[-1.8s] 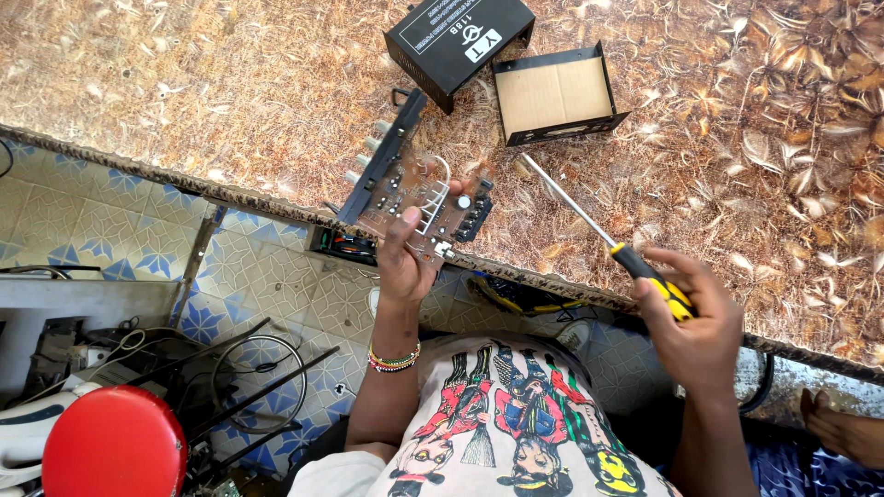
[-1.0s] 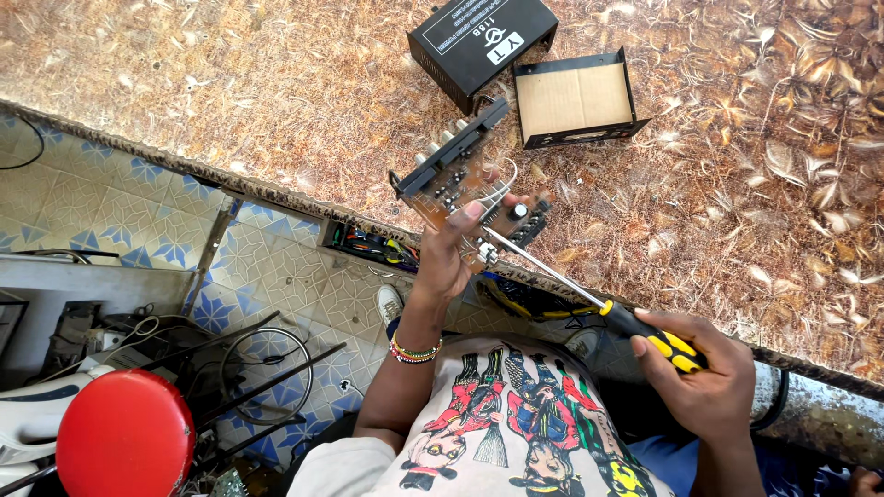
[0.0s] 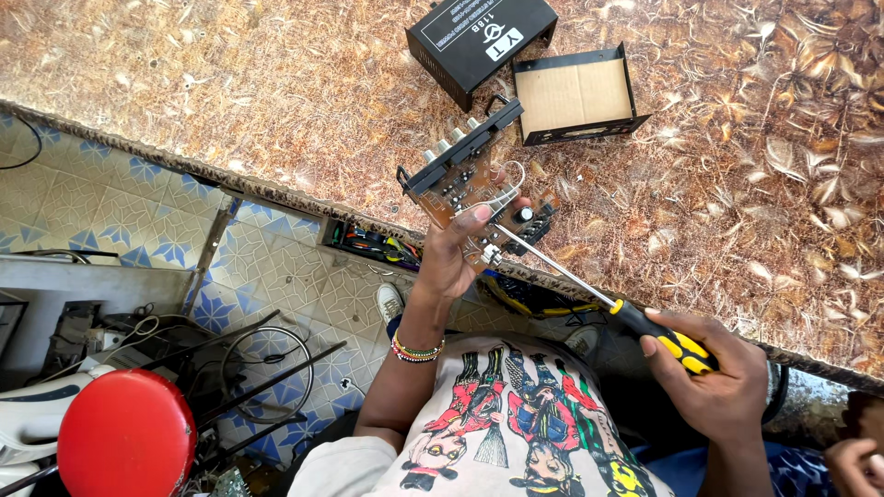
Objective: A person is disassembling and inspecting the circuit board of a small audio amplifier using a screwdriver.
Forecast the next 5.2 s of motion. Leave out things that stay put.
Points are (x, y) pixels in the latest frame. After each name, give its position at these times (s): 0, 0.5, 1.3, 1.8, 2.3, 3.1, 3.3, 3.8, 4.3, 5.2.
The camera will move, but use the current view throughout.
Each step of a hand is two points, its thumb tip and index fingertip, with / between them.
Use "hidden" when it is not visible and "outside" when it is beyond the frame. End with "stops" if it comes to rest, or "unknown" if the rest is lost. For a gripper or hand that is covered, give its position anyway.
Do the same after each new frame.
black and yellow screwdriver: (610, 304) (615, 303) (600, 311) (591, 315) (600, 303) (610, 299) (608, 296) (621, 287) (622, 281) (618, 287)
small finned aluminium heat sink: (500, 202) (500, 202) (500, 198) (507, 196) (505, 193) (507, 198) (499, 191) (501, 188) stops
left hand: (486, 214)/(499, 175) (477, 209)/(500, 174) (486, 197)/(488, 161) (494, 196)/(498, 165) (492, 195)/(501, 174) (493, 199)/(493, 166) (484, 192)/(490, 164) (484, 192)/(477, 153) (486, 186)/(481, 150) (485, 183)/(490, 153)
right hand: (648, 342)/(658, 317) (653, 341)/(662, 317) (629, 349)/(627, 312) (611, 353)/(603, 312) (620, 319)/(616, 303) (644, 314)/(634, 302) (665, 337)/(660, 297) (669, 340)/(714, 314) (718, 329)/(705, 303) (720, 320)/(678, 318)

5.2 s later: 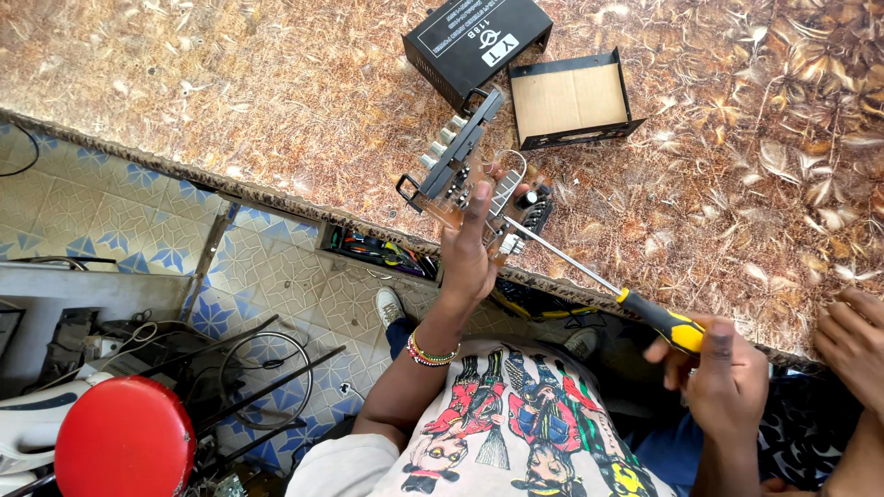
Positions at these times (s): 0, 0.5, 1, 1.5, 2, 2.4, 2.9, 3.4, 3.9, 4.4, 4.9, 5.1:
black and yellow screwdriver: (616, 291) (624, 283) (639, 289) (639, 291) (639, 294) (637, 290) (626, 289) (620, 301) (624, 297) (620, 303) stops
left hand: (483, 188)/(488, 158) (495, 194)/(489, 158) (496, 197)/(500, 161) (501, 202)/(500, 162) (498, 199)/(498, 159) (499, 197)/(498, 157) (493, 195)/(497, 159) (497, 199)/(498, 159) (491, 196)/(502, 164) (499, 196)/(511, 169) stops
right hand: (718, 324)/(676, 322) (681, 336)/(700, 313) (703, 341)/(717, 318) (706, 339)/(714, 319) (711, 341)/(716, 320) (704, 337)/(715, 316) (685, 336)/(700, 316) (688, 327)/(665, 338) (660, 335)/(687, 327) (668, 347)/(647, 314) (651, 339)/(667, 316) (694, 358)/(649, 317)

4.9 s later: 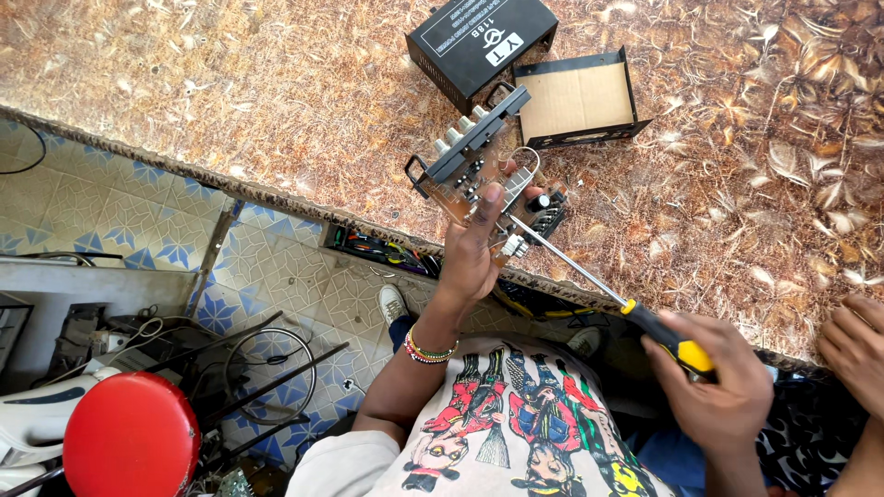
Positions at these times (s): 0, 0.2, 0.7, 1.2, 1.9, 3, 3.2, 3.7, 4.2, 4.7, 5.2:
black and yellow screwdriver: (622, 302) (623, 307) (614, 320) (620, 311) (618, 319) (612, 320) (614, 318) (609, 311) (613, 305) (597, 312) (605, 309)
left hand: (495, 193)/(511, 164) (497, 199)/(516, 167) (509, 199)/(525, 165) (508, 198)/(523, 166) (520, 200)/(522, 158) (514, 197)/(520, 157) (513, 200)/(522, 161) (505, 196)/(513, 162) (498, 196)/(498, 151) (497, 191)/(511, 157) (488, 188)/(509, 159)
right hand: (655, 340)/(670, 317) (697, 360)/(653, 318) (641, 363)/(627, 323) (648, 340)/(647, 308) (634, 345)/(619, 315) (647, 347)/(602, 338) (648, 346)/(608, 336) (626, 345)/(629, 307) (683, 343)/(628, 307) (625, 340)/(587, 338) (616, 328)/(627, 304)

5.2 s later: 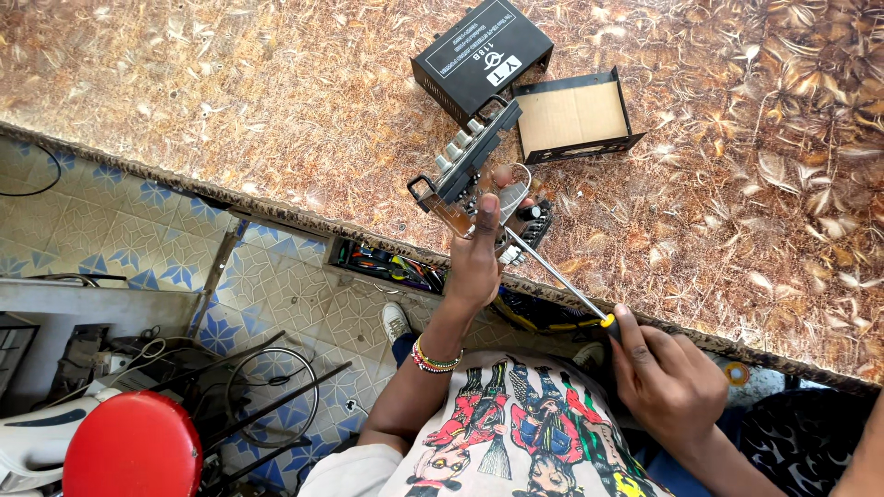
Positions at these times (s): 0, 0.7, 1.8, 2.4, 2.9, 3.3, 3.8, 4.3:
black and yellow screwdriver: (601, 315) (596, 317) (589, 316) (604, 302) (611, 299) (607, 299) (632, 294) (631, 302)
left hand: (486, 200)/(505, 174) (501, 196)/(514, 174) (494, 196)/(510, 173) (473, 194)/(487, 165) (479, 194)/(497, 171) (478, 202)/(490, 172) (483, 198)/(494, 167) (491, 199)/(513, 171)
right hand: (612, 333)/(621, 308) (635, 350)/(596, 333) (624, 351)/(581, 342) (650, 341)/(634, 300) (634, 319)/(637, 303) (699, 328)/(662, 302) (685, 335)/(704, 313) (689, 339)/(697, 322)

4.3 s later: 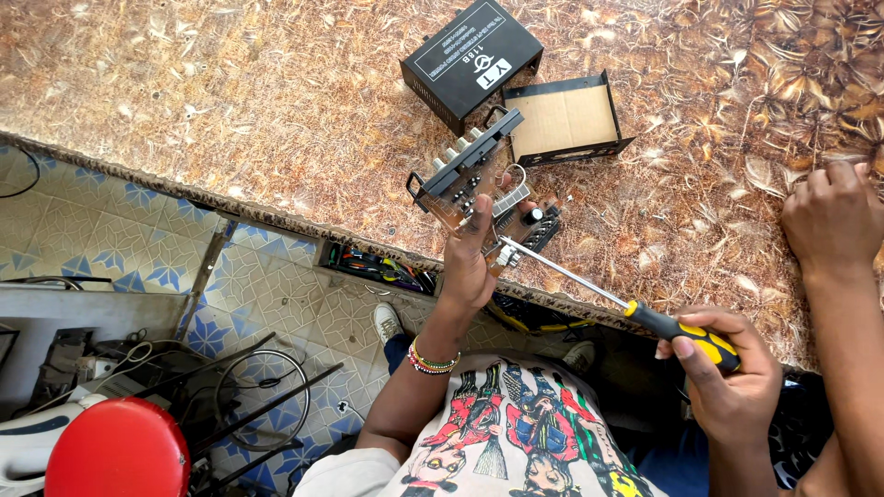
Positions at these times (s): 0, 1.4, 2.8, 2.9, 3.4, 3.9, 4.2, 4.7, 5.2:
amplifier circuit board with black knob panel: (485, 188) (521, 215) (457, 204) stops
black and yellow screwdriver: (623, 304) (722, 315) (712, 289) (712, 287) (709, 284) (715, 285) (709, 293) (737, 301) (743, 243)
small finned aluminium heat sink: (510, 200) (531, 232) (460, 214) stops
left hand: (482, 201)/(504, 173) (508, 225)/(544, 212) (442, 204)/(409, 195) (439, 203)/(402, 191) (439, 203)/(403, 191) (446, 210)/(398, 190) (564, 255)/(556, 202) (580, 221)/(586, 203) (570, 223)/(573, 206)
right hand: (681, 341)/(689, 324) (799, 364)/(829, 350) (779, 329)/(803, 322) (779, 329)/(804, 323) (776, 323)/(799, 318) (780, 324)/(802, 318) (775, 326)/(796, 323) (804, 334)/(831, 337) (747, 285)/(769, 287)

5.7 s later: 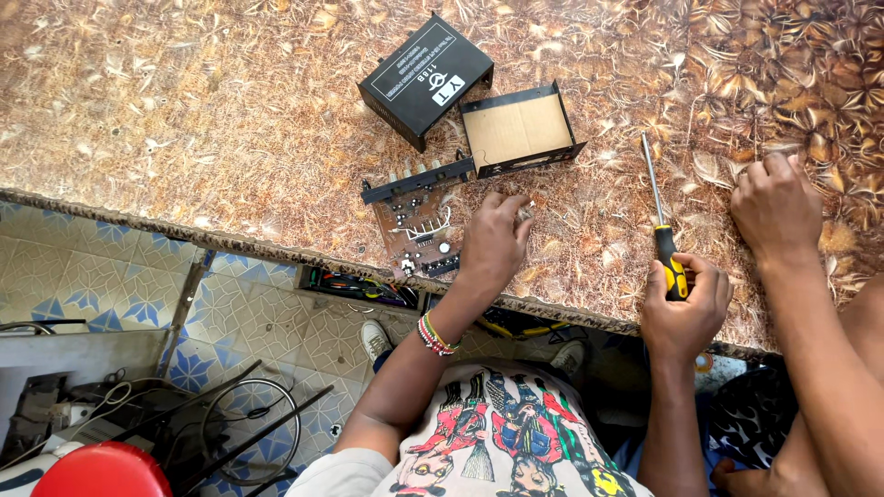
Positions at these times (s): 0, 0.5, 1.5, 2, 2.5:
small finned aluminium heat sink: (427, 229) (427, 229) (430, 221) (470, 239) (490, 217)
left hand: (531, 222)/(526, 203) (434, 250)/(405, 207) (410, 226)/(410, 218) (447, 233)/(451, 220) (475, 204)/(468, 190)
right hand: (660, 266)/(679, 260) (678, 277)/(690, 265) stops

